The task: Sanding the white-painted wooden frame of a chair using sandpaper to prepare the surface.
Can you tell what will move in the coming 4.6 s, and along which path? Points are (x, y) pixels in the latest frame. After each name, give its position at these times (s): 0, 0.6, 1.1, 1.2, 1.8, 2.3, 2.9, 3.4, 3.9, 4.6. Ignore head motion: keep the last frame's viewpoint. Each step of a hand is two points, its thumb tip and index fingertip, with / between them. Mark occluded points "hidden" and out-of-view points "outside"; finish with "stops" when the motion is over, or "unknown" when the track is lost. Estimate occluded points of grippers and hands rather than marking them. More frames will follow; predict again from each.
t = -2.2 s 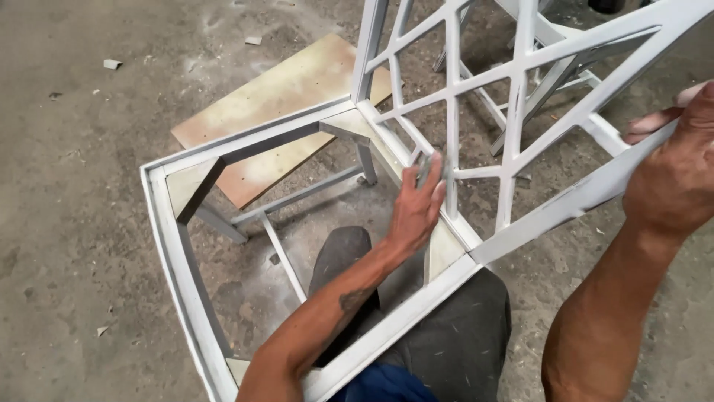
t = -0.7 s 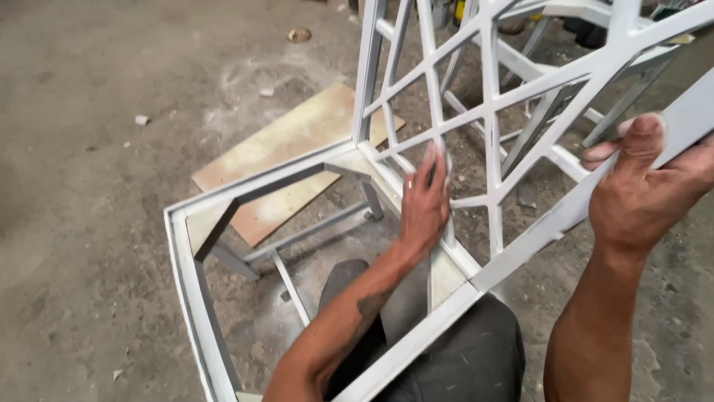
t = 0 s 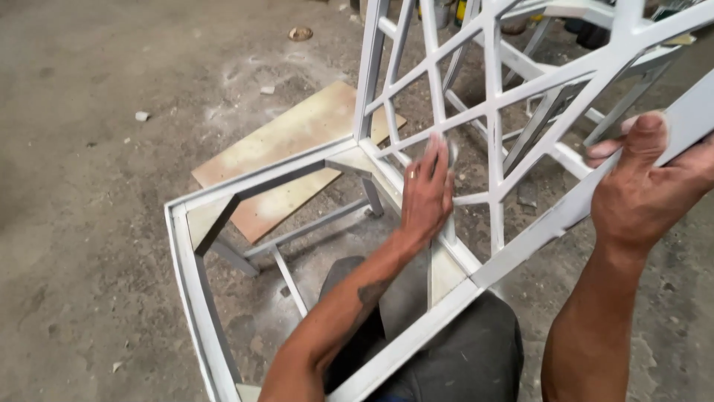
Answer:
small gray piece of sandpaper: (442, 153) (445, 157) (448, 151) (443, 151) (445, 153) (451, 154) (456, 148) (431, 226) (461, 139) (449, 127)
left hand: (451, 172)/(443, 141) (421, 173)/(451, 153) (452, 175)/(452, 150) (431, 161)/(454, 142) (425, 156)/(450, 145) (433, 162)/(454, 144) (445, 158)/(460, 142) (434, 226)/(425, 230) (307, 161)/(290, 139) (276, 186)/(254, 176)
right hand: (657, 113)/(700, 89) (666, 103)/outside (660, 106)/outside (658, 104)/outside (654, 108)/outside (659, 108)/outside (663, 115)/outside (436, 243)/(446, 224) (453, 146)/(443, 139) (431, 127)/(422, 123)

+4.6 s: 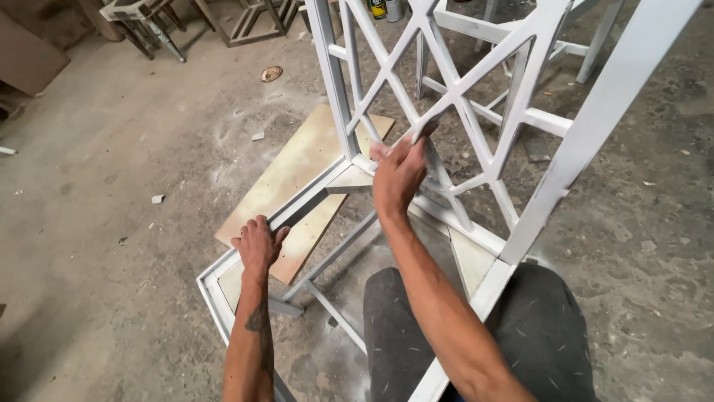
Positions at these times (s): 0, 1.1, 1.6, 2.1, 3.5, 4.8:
small gray piece of sandpaper: (422, 131) (418, 131) (418, 135) (416, 134) (399, 111) (384, 94)
left hand: (288, 230)/(266, 226) (286, 230)/(263, 226) (285, 229)/(263, 224) (285, 228)/(263, 224) (412, 91)/(412, 108) (401, 83)/(398, 96)
right hand: (404, 137)/(396, 135) (401, 144)/(390, 147) (403, 145)/(417, 136) (411, 137)/(418, 118) outside outside

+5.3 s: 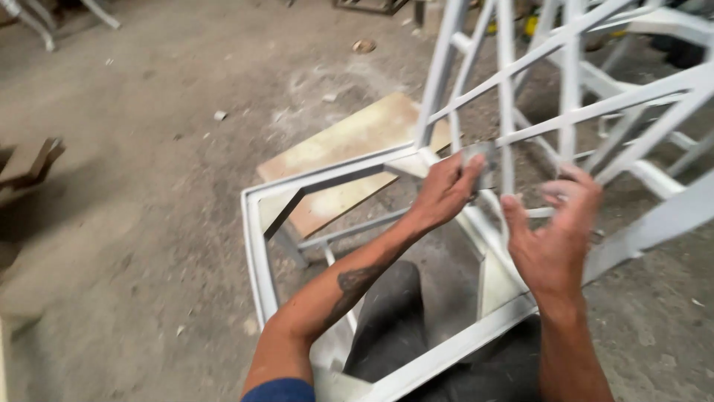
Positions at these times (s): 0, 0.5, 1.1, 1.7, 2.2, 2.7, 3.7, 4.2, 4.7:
small gray piece of sandpaper: (477, 162) (457, 171) (504, 86) (498, 79) (502, 81) (498, 80) (457, 162) (511, 139) (522, 89)
left hand: (480, 158)/(464, 179) (395, 179)/(398, 163) (311, 174)/(298, 176) (312, 174)/(298, 175) (311, 175)/(297, 176) (312, 175)/(298, 177) (418, 198)/(418, 157) (489, 168)/(519, 117) (509, 109)/(527, 85)
right hand: (506, 196)/(544, 185) (447, 186)/(478, 160) (515, 83)/(516, 91) (504, 78)/(505, 82) (515, 80)/(516, 85) (507, 78)/(508, 81) (442, 156)/(457, 168) (507, 144)/(506, 156) (568, 160)/(557, 154)

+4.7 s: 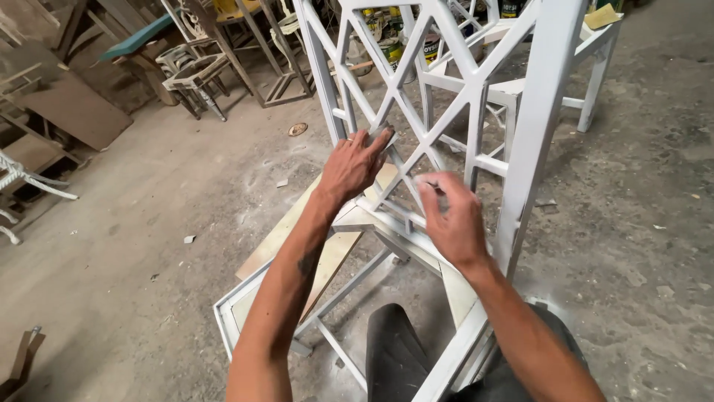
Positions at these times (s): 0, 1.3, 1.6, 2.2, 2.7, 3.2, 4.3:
small gray piece of sandpaper: (386, 138) (388, 141) (390, 144) (397, 152) (392, 147) (388, 143) (357, 165)
left hand: (384, 156)/(388, 134) (361, 146)/(384, 128) (368, 151)/(385, 131) (372, 157)/(393, 140) (372, 156)/(391, 135) (363, 147)/(385, 126) (351, 166)/(356, 153)
right hand: (420, 183)/(414, 181) (509, 152)/(541, 134) (509, 155)/(540, 135) (507, 157)/(537, 136) (504, 156)/(533, 137) (502, 157)/(531, 136) (496, 157)/(527, 135)

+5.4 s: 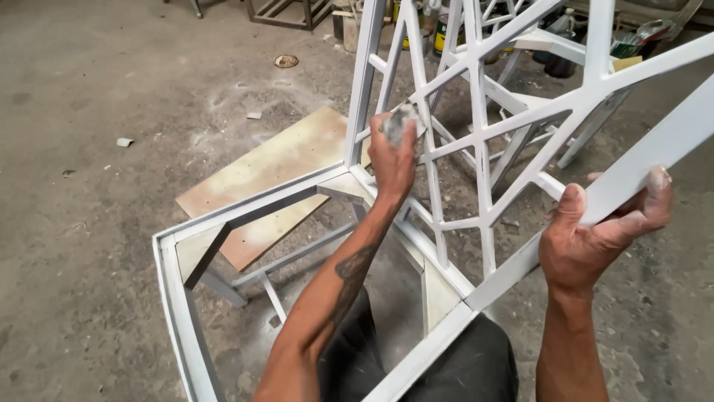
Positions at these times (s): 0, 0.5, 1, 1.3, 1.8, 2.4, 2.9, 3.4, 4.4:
small gray piece of sandpaper: (402, 123) (427, 155) (466, 149) (472, 149) (471, 140) (477, 140) (535, 123) (534, 122) (526, 104)
left hand: (410, 120)/(400, 119) (445, 176)/(433, 144) (475, 179)/(472, 139) (481, 176)/(476, 138) (482, 166)/(475, 127) (482, 172)/(480, 132) (551, 164)/(555, 113) (543, 165)/(552, 121) (507, 174)/(502, 119)
right hand: (580, 184)/(651, 174) (577, 185)/(650, 175) (575, 188)/(646, 175) (576, 187)/(649, 175) (575, 185)/(646, 175) (578, 184)/(655, 172) (576, 181)/(660, 168) (576, 180)/(662, 166) (560, 119)/(545, 114)

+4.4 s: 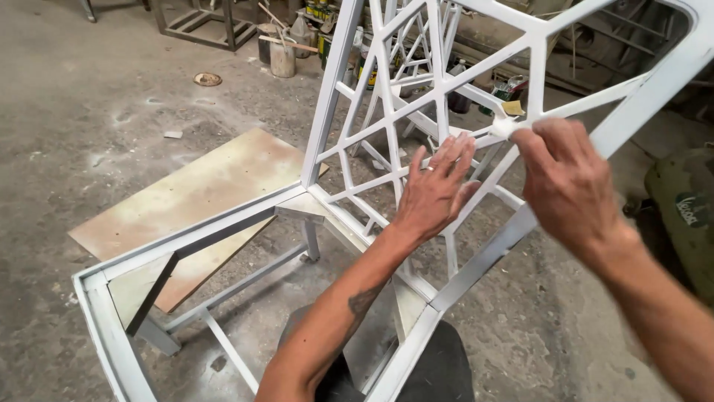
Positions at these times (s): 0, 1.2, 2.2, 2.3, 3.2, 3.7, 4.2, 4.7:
small gray piece of sandpaper: (505, 128) (429, 166) (409, 168) (422, 149) (438, 152) (466, 192) (465, 185) (460, 188)
left hand: (479, 185)/(475, 141) (426, 174)/(427, 161) (408, 172)/(406, 149) (421, 158)/(418, 137) (431, 150)/(438, 164) (484, 177)/(466, 189) (481, 175)/(468, 182) (477, 173)/(460, 179)
right hand: (531, 140)/(521, 137) (467, 192)/(432, 173) (428, 234)/(422, 199) (469, 218)/(462, 203) (547, 179)/(619, 165) (550, 182)/(615, 168) (555, 176)/(618, 157) (556, 176)/(619, 156)

